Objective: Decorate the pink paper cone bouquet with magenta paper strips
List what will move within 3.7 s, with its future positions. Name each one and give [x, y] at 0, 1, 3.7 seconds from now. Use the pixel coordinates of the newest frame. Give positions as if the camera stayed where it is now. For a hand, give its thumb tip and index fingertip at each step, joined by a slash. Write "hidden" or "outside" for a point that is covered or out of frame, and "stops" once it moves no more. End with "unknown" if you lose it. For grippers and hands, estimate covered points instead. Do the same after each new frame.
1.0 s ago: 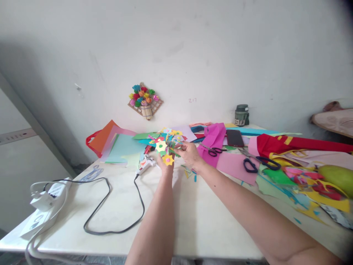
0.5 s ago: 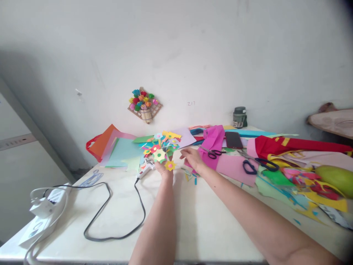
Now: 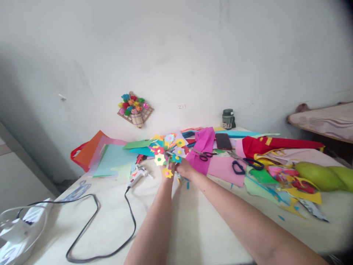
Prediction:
pink paper cone flower bouquet: [169, 153] [182, 137] [163, 142]
right hand: [172, 166]/[169, 163] [182, 146]/[184, 145] [168, 146]/[165, 146]

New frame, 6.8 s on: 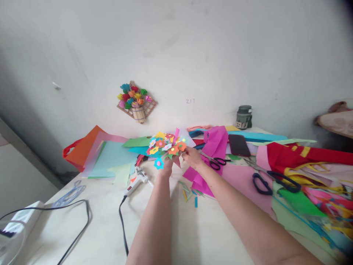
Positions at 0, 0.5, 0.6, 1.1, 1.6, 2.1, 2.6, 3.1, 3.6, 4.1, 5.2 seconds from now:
pink paper cone flower bouquet: [168, 147] [171, 146] [172, 145] [188, 138] [194, 132] [194, 130] [192, 134] [195, 132] [195, 132] [199, 130] hidden
left hand: [177, 152]/[174, 148] [184, 154]/[182, 150] [185, 155]/[183, 152] [182, 153]/[179, 150] [179, 151]/[177, 153] [179, 151]/[176, 153] [178, 151]/[176, 153] [178, 151]/[176, 153] [179, 151]/[176, 153] [179, 152]/[176, 153] [181, 153]/[177, 154]
right hand: [183, 154]/[179, 154] [176, 161]/[175, 158] [177, 159]/[175, 156] [183, 150]/[186, 148] [191, 141]/[194, 140] [194, 138]/[197, 137] [192, 143]/[194, 141] [190, 141]/[194, 141] [191, 142]/[196, 140] [195, 140]/[199, 138] unknown

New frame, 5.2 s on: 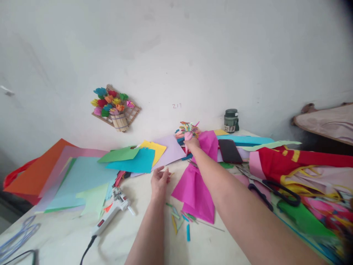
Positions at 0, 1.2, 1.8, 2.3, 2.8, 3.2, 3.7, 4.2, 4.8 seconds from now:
white hot glue gun: [116, 205] [116, 205] [116, 205] [123, 198] [115, 209] [105, 227] [104, 234] stops
pale green cut paper scrap: [94, 198] [94, 198] [94, 198] [94, 198] [94, 198] [94, 198] [94, 198] [101, 201] [97, 193]
left hand: [169, 167]/[165, 167] [167, 167]/[163, 167] [149, 169]/[150, 173] [119, 209]/[110, 203] [103, 226]/[102, 219] [76, 250]/[89, 233] [79, 217]/[84, 208] [89, 211]/[103, 190] [93, 196]/[102, 185]

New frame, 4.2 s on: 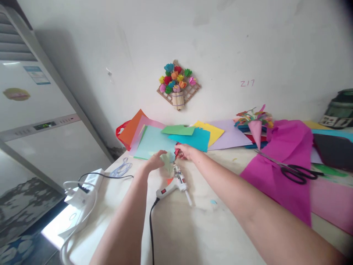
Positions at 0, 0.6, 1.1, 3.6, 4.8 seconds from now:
pale green cut paper scrap: [167, 160] [163, 154] [161, 147] [160, 153] [161, 153]
left hand: [160, 164]/[167, 153] [161, 155]/[165, 149] [158, 148]/[162, 147] [158, 144]/[161, 147] [163, 146]/[163, 149]
right hand: [175, 146]/[174, 150] [176, 138]/[173, 143] [179, 151]/[174, 151] [173, 153]/[172, 156] [175, 148]/[174, 151]

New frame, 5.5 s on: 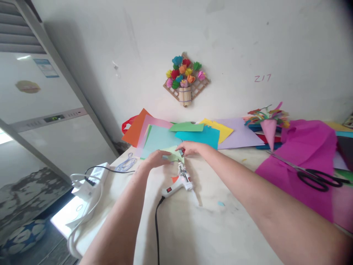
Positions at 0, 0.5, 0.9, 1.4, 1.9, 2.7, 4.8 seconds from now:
white hot glue gun: [181, 182] [181, 182] [180, 182] [163, 185] stops
pale green cut paper scrap: [172, 154] [170, 149] [162, 147] [162, 146] hidden hidden hidden
left hand: [169, 163]/[171, 155] [169, 158]/[163, 158] [180, 188]/[173, 177] [160, 185]/[152, 181] [173, 144]/[171, 144] unknown
right hand: [184, 158]/[175, 152] [178, 149]/[177, 150] [177, 145]/[178, 147] [178, 145]/[179, 148] [178, 140]/[177, 140] [180, 150]/[176, 150] [195, 155]/[193, 154]

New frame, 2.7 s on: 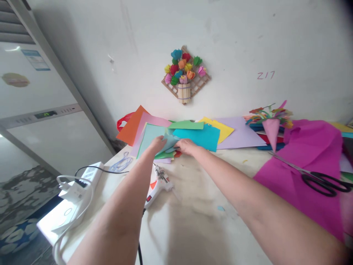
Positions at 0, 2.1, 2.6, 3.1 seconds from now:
bunch of blue and green paper circles: hidden [188, 154] [200, 175] [200, 175]
red and yellow paper circles: hidden [179, 150] [179, 150] [170, 149]
right hand: [178, 150]/[174, 150] [193, 156]/[191, 154] unknown

